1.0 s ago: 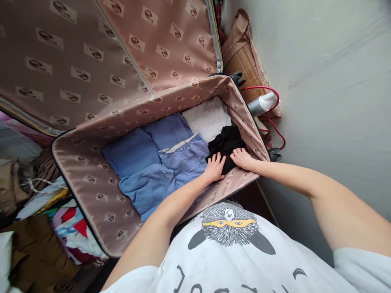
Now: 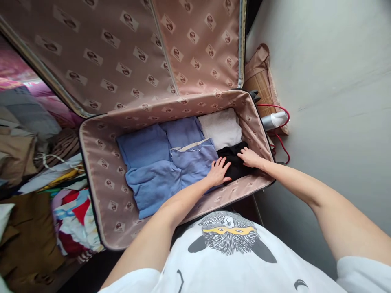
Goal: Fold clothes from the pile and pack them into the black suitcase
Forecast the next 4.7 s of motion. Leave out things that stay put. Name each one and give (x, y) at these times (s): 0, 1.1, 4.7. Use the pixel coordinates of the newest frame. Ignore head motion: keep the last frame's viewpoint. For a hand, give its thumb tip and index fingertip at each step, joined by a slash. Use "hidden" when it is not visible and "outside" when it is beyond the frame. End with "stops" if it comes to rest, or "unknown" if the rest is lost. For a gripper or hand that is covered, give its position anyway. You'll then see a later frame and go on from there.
black folded garment: (234, 160) (233, 155) (216, 176)
left hand: (230, 179)/(231, 164) (228, 176)/(231, 166) outside
right hand: (244, 162)/(239, 155) (244, 165)/(240, 162) outside

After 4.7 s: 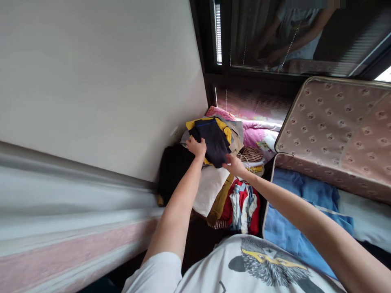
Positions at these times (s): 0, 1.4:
dark garment with turquoise logo: (213, 141) (301, 221)
left hand: (200, 139)/(195, 137) (290, 210)/(289, 208)
right hand: (223, 165)/(224, 157) (318, 228)/(308, 220)

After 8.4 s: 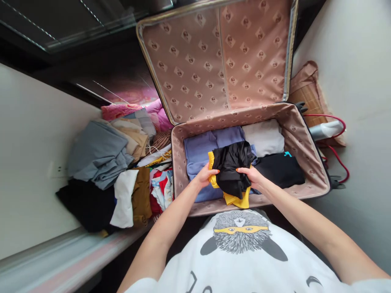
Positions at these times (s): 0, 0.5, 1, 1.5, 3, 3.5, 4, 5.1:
black and yellow clothes bundle: (232, 172) (200, 160) (201, 151) stops
stack of grey and beige clothes: (106, 151) (106, 151) (106, 151) (106, 151) (92, 152) (81, 163) (83, 166) (16, 184)
left hand: (221, 174)/(219, 158) (190, 166)/(186, 153) (207, 167)/(201, 151) (207, 174)/(204, 159) (94, 160)/(89, 157) (80, 166)/(87, 163) (66, 173)/(77, 167) (36, 184)/(46, 173)
right hand: (237, 172)/(237, 166) (209, 162)/(207, 157) (209, 153)/(211, 146) (200, 155)/(200, 146) unknown

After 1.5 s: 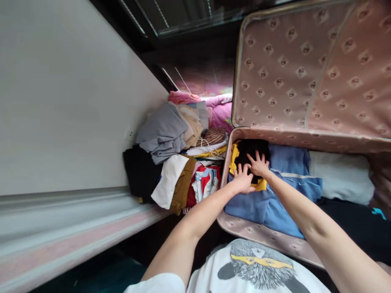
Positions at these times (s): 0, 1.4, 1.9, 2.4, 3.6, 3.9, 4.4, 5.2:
stack of grey and beige clothes: (170, 130) (163, 128) (155, 135) (155, 138) (145, 141) (195, 173) (334, 220) (323, 181)
left hand: (253, 189)/(253, 171) (159, 135)/(157, 131) (148, 136)/(153, 136) (138, 138)/(145, 137) (130, 145)/(135, 136) (173, 177)/(186, 167) (349, 279)/(377, 258) (328, 194)/(336, 173)

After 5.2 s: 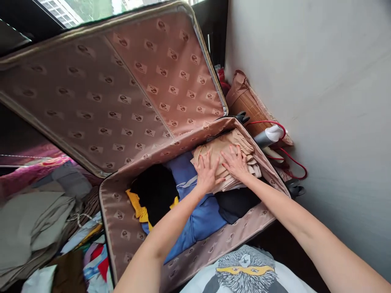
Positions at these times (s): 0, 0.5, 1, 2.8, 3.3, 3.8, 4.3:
stack of grey and beige clothes: (226, 160) (226, 156) (235, 154) stops
off-white folded garment: (32, 224) (32, 224) (32, 224) (25, 241) (40, 252) (65, 272) (171, 206)
left hand: (222, 176)/(217, 157) (225, 178)/(219, 159) (104, 232)/(108, 219) outside unknown
right hand: (225, 163)/(222, 151) (225, 158)/(224, 148) (218, 181)/(218, 170) unknown

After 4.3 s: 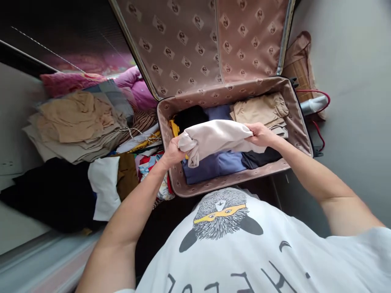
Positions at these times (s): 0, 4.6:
off-white folded garment: (214, 138) (125, 201)
stack of peach and cream clothes: (76, 124) (22, 181)
right hand: (241, 140)/(239, 139) (38, 219)/(11, 195)

